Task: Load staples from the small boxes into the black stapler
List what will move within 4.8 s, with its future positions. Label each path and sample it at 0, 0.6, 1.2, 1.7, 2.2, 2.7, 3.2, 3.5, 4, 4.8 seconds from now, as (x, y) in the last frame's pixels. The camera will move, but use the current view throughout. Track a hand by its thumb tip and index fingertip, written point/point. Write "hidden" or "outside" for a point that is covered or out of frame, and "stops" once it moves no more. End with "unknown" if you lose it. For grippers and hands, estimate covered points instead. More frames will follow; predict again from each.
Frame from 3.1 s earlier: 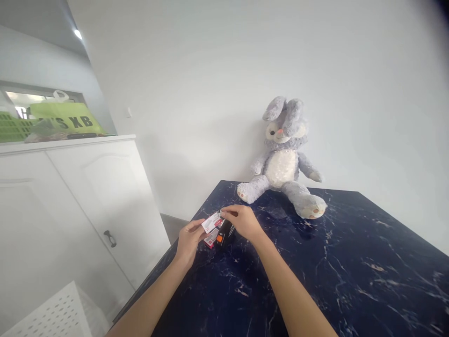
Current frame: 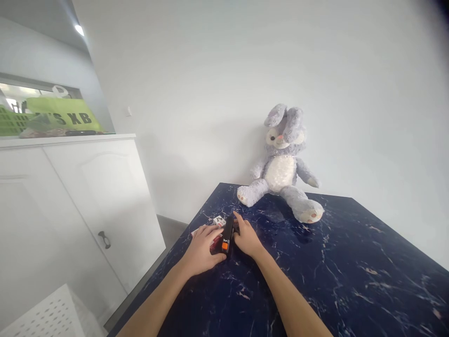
red and white staple box: (196, 232) (197, 228) (198, 225) (204, 227) hidden hidden hidden hidden hidden hidden
red and white staple box: hidden (207, 232) (203, 234) (209, 233) (209, 235) (210, 236) (210, 241) (208, 247) (212, 246) (212, 246)
small white box with black picture: (220, 221) (220, 221) (220, 221) (220, 221) (220, 221) (220, 221) (220, 221) (220, 221) (221, 223) (222, 230)
left hand: (220, 255)/(225, 232) (206, 238)/(212, 237) (198, 241)/(207, 227) (204, 241)/(211, 230) (201, 238)/(211, 238) (209, 238)/(215, 232) (211, 239)/(219, 237) (210, 232)/(215, 232) (217, 219)/(221, 212) (218, 219)/(224, 212)
right hand: (239, 233)/(233, 213) (238, 232)/(231, 225) (238, 232)/(230, 227) (238, 232)/(231, 228) (238, 232)/(232, 229) (238, 238)/(230, 220) (236, 240)/(231, 218) (237, 240)/(230, 219) (240, 236)/(229, 223) (260, 222)/(254, 214)

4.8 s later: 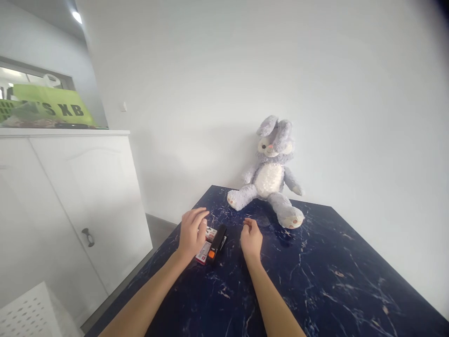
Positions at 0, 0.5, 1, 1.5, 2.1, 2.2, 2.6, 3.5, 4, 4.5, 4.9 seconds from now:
black stapler with orange button: (217, 244) (217, 244) (217, 244) (221, 248) (225, 253) (237, 265) outside (292, 298) (296, 302) (295, 294) (297, 295)
red and white staple box: hidden (193, 239) (193, 239) (193, 239) (226, 260) (233, 264) (261, 282) hidden hidden (242, 249) (242, 249)
red and white staple box: (200, 248) (200, 248) (200, 248) (200, 248) (229, 274) (235, 279) (257, 299) hidden hidden (244, 260) (245, 257)
red and white staple box: (203, 252) (203, 252) (203, 252) (205, 258) (207, 269) (220, 283) (270, 313) stops
small white box with black picture: (210, 233) (210, 233) (210, 233) (214, 237) (218, 241) (231, 249) (271, 266) stops
left hand: (207, 223)/(213, 216) (268, 265)/(265, 250) (268, 268)/(266, 253) (224, 226)/(227, 221) (218, 236)/(220, 238) (232, 248)/(233, 251) (263, 276)/(270, 271) (259, 275)/(262, 266) (256, 278)/(258, 266) (238, 248)/(237, 232) (237, 253)/(238, 243)
right hand: (247, 227)/(243, 219) (295, 279)/(294, 260) (294, 282)/(293, 263) (297, 281)/(295, 264) (298, 282)/(295, 265) (297, 282)/(295, 265) (308, 294)/(292, 280) (293, 311)/(303, 307) (298, 314)/(306, 309) (324, 300)/(328, 300) (311, 293)/(309, 293)

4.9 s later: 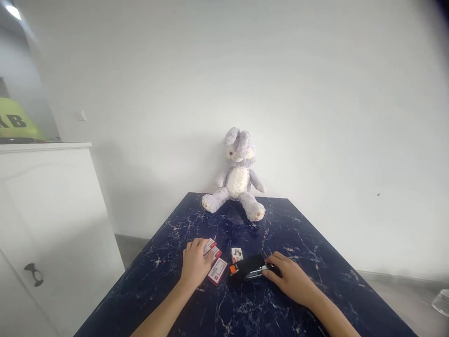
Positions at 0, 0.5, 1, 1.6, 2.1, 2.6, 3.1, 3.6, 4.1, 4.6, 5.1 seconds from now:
red and white staple box: (216, 253) (220, 256) (219, 256) (228, 251) (242, 278) (243, 274) (234, 262) (233, 261) (233, 261) (232, 260) (241, 269)
left hand: (210, 251)/(211, 242) (220, 263)/(225, 255) (220, 262)/(224, 249) (224, 260)/(230, 256) (227, 268)/(241, 266) (234, 271)/(241, 264) (224, 255)/(229, 253) (224, 255)/(229, 251) (223, 253)/(227, 251) (221, 254)/(225, 252) (229, 263)/(238, 260)
right hand: (266, 268)/(266, 269) (264, 268)/(265, 267) (264, 268)/(264, 267) (269, 257)/(265, 246) (246, 288)/(239, 268) (250, 280)/(243, 263) (253, 276)/(247, 258) (253, 270)/(246, 266) (253, 262)/(253, 269) (269, 250)/(266, 251) (258, 255)/(256, 271)

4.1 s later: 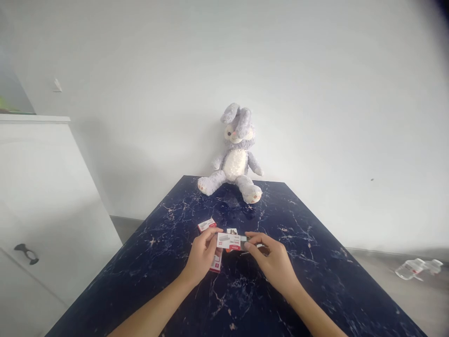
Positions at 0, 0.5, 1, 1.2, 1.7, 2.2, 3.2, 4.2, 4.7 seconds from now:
black stapler with orange button: (241, 254) (241, 254) (241, 254) (241, 254) (241, 254) (241, 254) (245, 247) (238, 242) (237, 242)
red and white staple box: (229, 242) (228, 240) (237, 249) (242, 251) (251, 287) (245, 269) (193, 241) stops
left hand: (218, 234)/(223, 232) (216, 235)/(221, 233) (225, 243)/(233, 240) (229, 247)/(238, 243) (254, 311)/(253, 255) (252, 290)/(243, 245) (230, 255)/(233, 239) (221, 244)/(227, 233) (221, 245)/(225, 232)
right hand: (249, 243)/(249, 248) (266, 231)/(262, 232) (254, 236)/(251, 250) (258, 235)/(257, 253) (244, 246)/(246, 269) (243, 250)/(241, 265) (273, 236)/(270, 231) (259, 242)/(256, 242) (260, 242)/(259, 246)

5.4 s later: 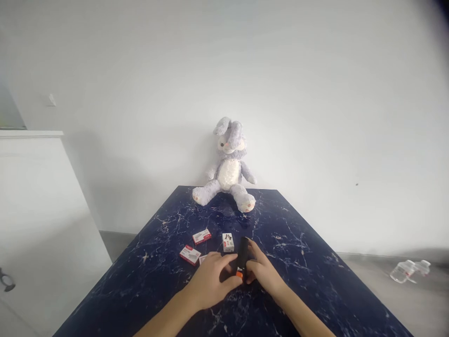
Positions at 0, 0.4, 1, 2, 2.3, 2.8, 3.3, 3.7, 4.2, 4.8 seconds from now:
black stapler with orange button: (243, 260) (242, 261) (243, 262) (244, 260) (244, 260) (239, 269) (236, 271) (236, 277) stops
red and white staple box: (201, 237) (201, 237) (201, 237) (201, 237) (201, 237) (201, 237) (201, 237) (201, 237) (206, 250) (221, 280)
red and white staple box: (190, 255) (193, 257) (197, 261) (211, 259) (218, 284) (222, 276) (224, 280) (222, 285) (222, 285) hidden
red and white staple box: (204, 259) (204, 259) (204, 259) (204, 259) (204, 259) (224, 291) (222, 297) (221, 301) (221, 301) hidden
left hand: (238, 278)/(239, 256) (200, 241)/(198, 243) (200, 250)/(197, 255) (208, 277)/(220, 261) (209, 308)/(238, 275) (225, 301)/(227, 251) (224, 307)/(228, 252) (210, 252)/(212, 236) (208, 256)/(210, 259) (220, 306)/(224, 249)
right hand: (248, 265)/(246, 238) (249, 263)/(241, 244) (250, 263)/(242, 241) (250, 263)/(243, 240) (249, 262)/(243, 240) (251, 275)/(234, 245) (249, 276)/(232, 247) (249, 268)/(234, 259) (248, 265)/(237, 263) (248, 265)/(239, 263)

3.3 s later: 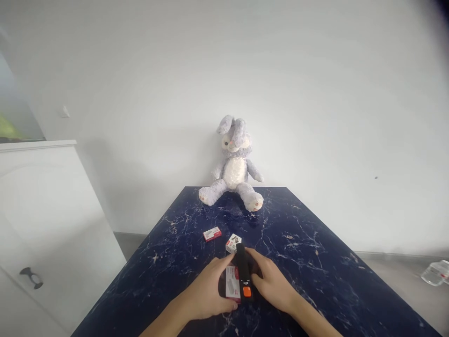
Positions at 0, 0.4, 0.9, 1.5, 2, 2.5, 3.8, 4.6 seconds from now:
red and white staple box: (212, 233) (212, 233) (213, 251) (230, 282) (232, 283) stops
small white box with black picture: (233, 243) (233, 243) (233, 243) (233, 243) (233, 243) (236, 249) (235, 258) (235, 256)
left hand: (233, 310)/(235, 253) (217, 253)/(218, 237) (215, 257)/(218, 260) (230, 309)/(231, 250) (233, 290)/(231, 248) (232, 264)/(242, 253) (237, 319)/(240, 257) (234, 317)/(237, 257)
right hand: (258, 278)/(239, 248) (258, 269)/(242, 260) (257, 266)/(246, 264) (257, 266)/(247, 264) (256, 266)/(246, 264) (256, 266)/(248, 266) (256, 268)/(248, 267) (262, 320)/(253, 242)

